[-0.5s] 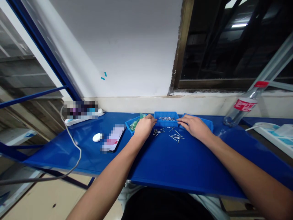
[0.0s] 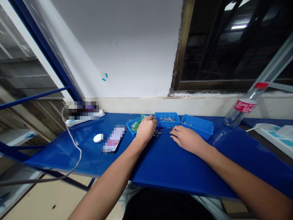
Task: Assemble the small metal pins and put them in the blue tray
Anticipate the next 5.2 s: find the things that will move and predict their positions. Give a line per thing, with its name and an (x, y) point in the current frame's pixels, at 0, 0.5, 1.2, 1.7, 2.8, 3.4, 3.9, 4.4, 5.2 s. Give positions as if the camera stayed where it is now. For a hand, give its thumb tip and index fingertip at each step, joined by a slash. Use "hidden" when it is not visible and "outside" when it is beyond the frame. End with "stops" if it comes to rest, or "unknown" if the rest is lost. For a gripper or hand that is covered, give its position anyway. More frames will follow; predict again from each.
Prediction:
left hand: (157, 123)/(158, 123) (167, 127)/(170, 126) (170, 126)/(171, 123) (170, 130)/(164, 122) (172, 128)/(169, 118) (168, 133)/(171, 117) (169, 127)/(168, 114) (168, 123)/(167, 119) (166, 121)/(167, 120)
right hand: (172, 136)/(170, 136) (173, 130)/(169, 130) (174, 128)/(172, 130) (172, 128)/(171, 125) (173, 129)/(171, 129) (169, 132)/(172, 132) (174, 125)/(172, 128) (173, 122)/(172, 125) (164, 140)/(156, 140)

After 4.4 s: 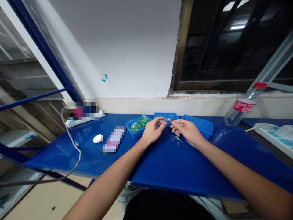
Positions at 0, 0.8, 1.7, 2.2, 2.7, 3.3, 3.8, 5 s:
left hand: (167, 124)/(166, 119) (165, 122)/(167, 120) (169, 127)/(170, 124) (167, 130)/(169, 128) (169, 128)/(169, 129) (167, 130)/(168, 129) (171, 129)/(170, 132) (169, 129)/(170, 128)
right hand: (172, 122)/(172, 125) (163, 140)/(156, 140) (173, 127)/(170, 127) (171, 127)/(171, 125) (172, 130)/(170, 128) (169, 129)/(170, 127) (173, 129)/(171, 128) (173, 129)/(171, 124)

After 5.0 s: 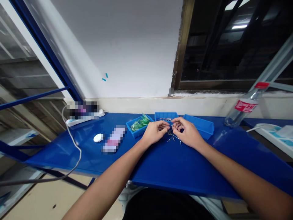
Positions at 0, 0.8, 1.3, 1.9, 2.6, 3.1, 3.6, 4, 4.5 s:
left hand: (169, 129)/(170, 128) (173, 139)/(174, 140) (169, 125)/(171, 126) (171, 126)/(171, 122) (168, 130)/(167, 116) (168, 125)/(166, 115) (171, 127)/(172, 127) (169, 124)/(166, 130) (167, 122)/(163, 130)
right hand: (173, 128)/(172, 124) (181, 122)/(181, 122) (172, 128)/(172, 126) (175, 126)/(174, 123) (170, 129)/(170, 129) (171, 128)/(169, 131) (173, 124)/(173, 126) (172, 124)/(173, 128) (168, 136)/(162, 136)

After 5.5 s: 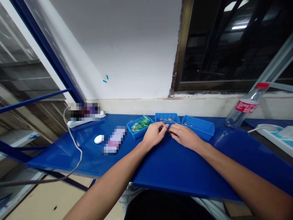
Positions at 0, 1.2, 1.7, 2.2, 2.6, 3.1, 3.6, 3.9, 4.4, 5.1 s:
small metal pin: hidden (171, 129) (170, 129) (171, 127) (170, 129) (171, 129) (186, 121) hidden hidden hidden
left hand: (169, 125)/(166, 132) (169, 132)/(171, 130) (168, 132)/(170, 126) (172, 129)/(171, 128) (169, 132)/(170, 131) (169, 130)/(170, 121) (171, 137)/(173, 136) (167, 135)/(170, 133) (168, 130)/(168, 125) (171, 130)/(172, 128)
right hand: (172, 134)/(168, 135) (173, 131)/(170, 129) (172, 131)/(172, 130) (173, 130)/(170, 129) (171, 130)/(171, 129) (173, 131)/(171, 128) (187, 121)/(186, 122) (183, 121)/(183, 122) (172, 130)/(169, 129) (173, 129)/(171, 130)

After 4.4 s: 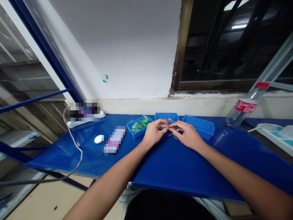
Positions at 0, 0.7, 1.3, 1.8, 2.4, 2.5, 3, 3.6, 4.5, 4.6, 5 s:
left hand: (168, 129)/(168, 125) (171, 130)/(171, 127) (168, 131)/(170, 128) (172, 129)/(171, 132) (169, 131)/(170, 129) (169, 131)/(170, 129) (171, 133)/(172, 130) (167, 135)/(171, 135) (171, 129)/(170, 125) (171, 128)/(170, 124) (171, 131)/(170, 121)
right hand: (172, 130)/(169, 129) (173, 129)/(171, 129) (171, 130)/(172, 129) (173, 131)/(171, 129) (172, 129)/(171, 128) (172, 130)/(171, 128) (176, 128)/(172, 125) (183, 122)/(183, 121) (175, 133)/(172, 128) (176, 132)/(171, 126) (172, 131)/(170, 130)

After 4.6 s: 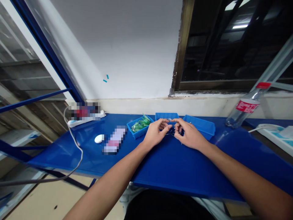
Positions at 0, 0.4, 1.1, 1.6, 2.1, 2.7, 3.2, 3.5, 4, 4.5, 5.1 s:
small metal pin: (172, 124) (170, 128) (170, 130) (170, 128) (174, 119) hidden hidden hidden hidden hidden hidden
left hand: (172, 128)/(170, 124) (171, 131)/(171, 121) (170, 134)/(173, 123) (169, 124)/(167, 117) (164, 125)/(167, 119) (163, 129)/(168, 125) (170, 128)/(172, 125) (172, 130)/(174, 127) (169, 133)/(168, 116) (170, 134)/(172, 120) (171, 128)/(172, 126)
right hand: (177, 132)/(172, 126) (173, 131)/(171, 130) (173, 132)/(173, 133) (173, 128)/(172, 132) (174, 121)/(174, 128) (171, 136)/(166, 135) (174, 129)/(171, 128) (173, 131)/(171, 131) (171, 130)/(169, 130) (173, 131)/(173, 131) (171, 128)/(170, 130)

